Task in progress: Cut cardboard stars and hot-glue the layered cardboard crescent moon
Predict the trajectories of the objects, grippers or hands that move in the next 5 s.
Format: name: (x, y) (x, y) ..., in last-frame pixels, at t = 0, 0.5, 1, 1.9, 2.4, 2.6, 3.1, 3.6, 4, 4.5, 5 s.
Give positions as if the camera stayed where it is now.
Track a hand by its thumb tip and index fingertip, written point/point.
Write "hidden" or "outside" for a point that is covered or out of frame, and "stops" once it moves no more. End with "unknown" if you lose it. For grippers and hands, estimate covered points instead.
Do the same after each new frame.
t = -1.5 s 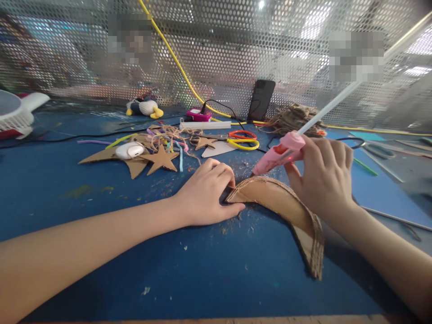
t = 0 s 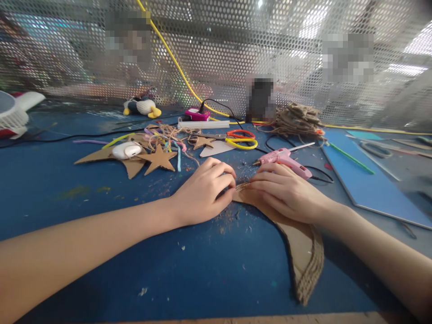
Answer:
layered cardboard crescent moon: (290, 229) (291, 229) (291, 230) (290, 231) (291, 231) (290, 230) (289, 215) (289, 210) (288, 209) (288, 210) (290, 204)
left hand: (235, 188)/(233, 193) (233, 190)/(231, 195) (232, 190)/(229, 195) stops
right hand: (262, 192)/(246, 191) (258, 197)/(245, 193) (256, 201)/(242, 192) (253, 205)/(241, 191) (252, 204)/(242, 193) (251, 210)/(243, 180) (258, 189)/(254, 178) (266, 177)/(267, 181) (269, 173)/(264, 177) (263, 180)/(259, 177) (296, 159)/(288, 156)

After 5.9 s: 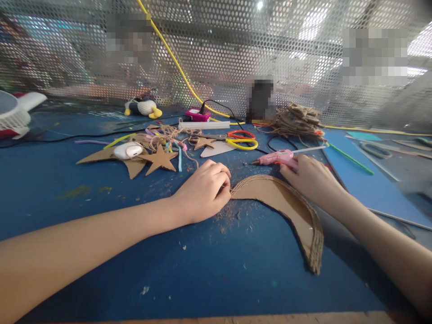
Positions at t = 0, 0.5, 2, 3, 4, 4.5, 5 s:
pink hot glue gun: (282, 159) (282, 150) (262, 167) (265, 162) (279, 150) (287, 157) (290, 161)
layered cardboard crescent moon: (289, 204) (289, 204) (287, 208) (288, 207) (288, 204) (290, 204) (291, 233)
left hand: (226, 186)/(225, 194) (226, 185)/(226, 194) (229, 183)/(228, 193) (231, 185)/(230, 195) (230, 189)/(227, 195) (233, 196)/(231, 194) (233, 194)/(233, 193)
right hand: (285, 167)/(287, 168) (284, 160)/(295, 168) (269, 175)/(273, 172) (276, 170)/(281, 173) (287, 162)/(292, 155) (286, 163)/(295, 164) (256, 214)/(246, 189)

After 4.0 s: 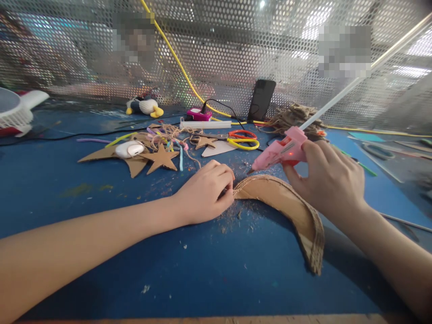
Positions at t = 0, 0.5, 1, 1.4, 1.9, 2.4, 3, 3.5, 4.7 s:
pink hot glue gun: (281, 150) (289, 157) (292, 161) stops
layered cardboard crescent moon: (290, 204) (292, 205) (293, 234) (293, 234) (293, 234) (294, 236) (294, 236) (296, 236) (301, 235)
right hand: (289, 162)/(294, 155) (288, 163)/(297, 165) (257, 215)/(247, 189) (257, 208)/(246, 191) (258, 206)/(244, 193) (258, 204)/(241, 196) (259, 203)/(240, 197) (259, 204)/(243, 184) (260, 201)/(240, 193)

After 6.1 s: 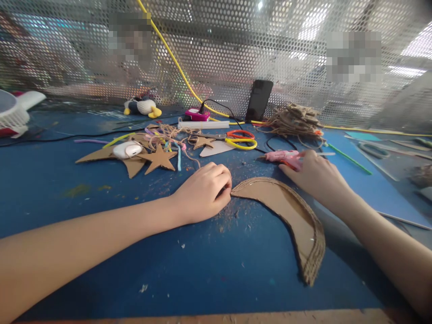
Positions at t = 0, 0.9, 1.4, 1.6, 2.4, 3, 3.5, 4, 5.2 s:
pink hot glue gun: (286, 158) (271, 155) (261, 162) (261, 163) (259, 163) (261, 161) (263, 161) (269, 160) (296, 160)
layered cardboard crescent moon: (290, 209) (289, 209) (289, 210) (289, 210) (289, 210) (290, 210) (290, 210) (290, 210) (294, 221)
right hand: (282, 165)/(296, 160) (271, 169)/(283, 152) (271, 175)/(275, 160) (270, 175)/(273, 161) (270, 175)/(271, 162) (273, 172)/(274, 162) (277, 170)/(274, 164) (280, 169)/(277, 166) (261, 189)/(250, 187)

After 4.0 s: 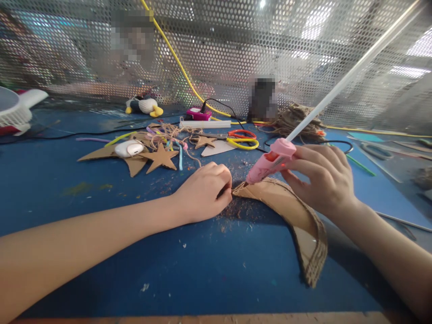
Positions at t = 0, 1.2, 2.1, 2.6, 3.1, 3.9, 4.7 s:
pink hot glue gun: (272, 160) (301, 160) stops
layered cardboard crescent moon: (292, 211) (297, 222) (293, 229) (293, 229) (294, 232) (312, 233) (280, 154)
left hand: (227, 189)/(226, 193) (232, 189)/(233, 190) (232, 189)/(228, 194) (231, 189)/(230, 194) (231, 188)/(230, 193) (248, 182)/(243, 192) (237, 160)/(232, 170)
right hand: (282, 169)/(280, 166) (263, 189)/(251, 187) (259, 195)/(241, 189) (258, 195)/(242, 191) (253, 205)/(248, 171) (267, 194)/(263, 165) (274, 170)/(290, 141)

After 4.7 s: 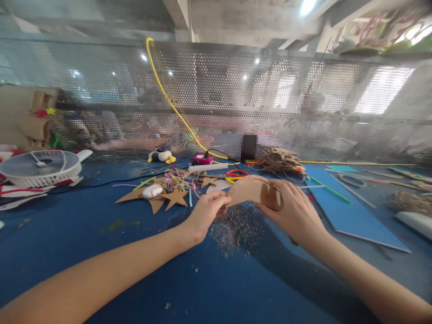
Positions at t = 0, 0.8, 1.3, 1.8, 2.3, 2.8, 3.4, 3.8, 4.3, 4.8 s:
layered cardboard crescent moon: (260, 192) (253, 181) (237, 170) (229, 175) (218, 171) (213, 169) (210, 170) (204, 170) (200, 170) (194, 171)
red and yellow handled scissors: (234, 175) (234, 175) (234, 175) (234, 175) (234, 175) (234, 175) (233, 178) (232, 179) (239, 179) (265, 214)
left hand: (232, 197)/(230, 204) (238, 209)/(235, 211) (242, 214)/(244, 211) (245, 217)/(246, 217) (237, 207)/(237, 207) (230, 203)/(229, 202) (227, 201)/(225, 201) (226, 197)/(225, 200) (225, 197)/(224, 196) (223, 194)/(221, 194)
right hand: (260, 203)/(267, 182) (260, 212)/(257, 211) (244, 218)/(240, 219) (243, 220)/(245, 227) (250, 212)/(249, 212) (247, 210)/(250, 213) (236, 182)/(237, 177) (235, 182)/(236, 177) (235, 177)/(244, 184) (254, 223)/(271, 221)

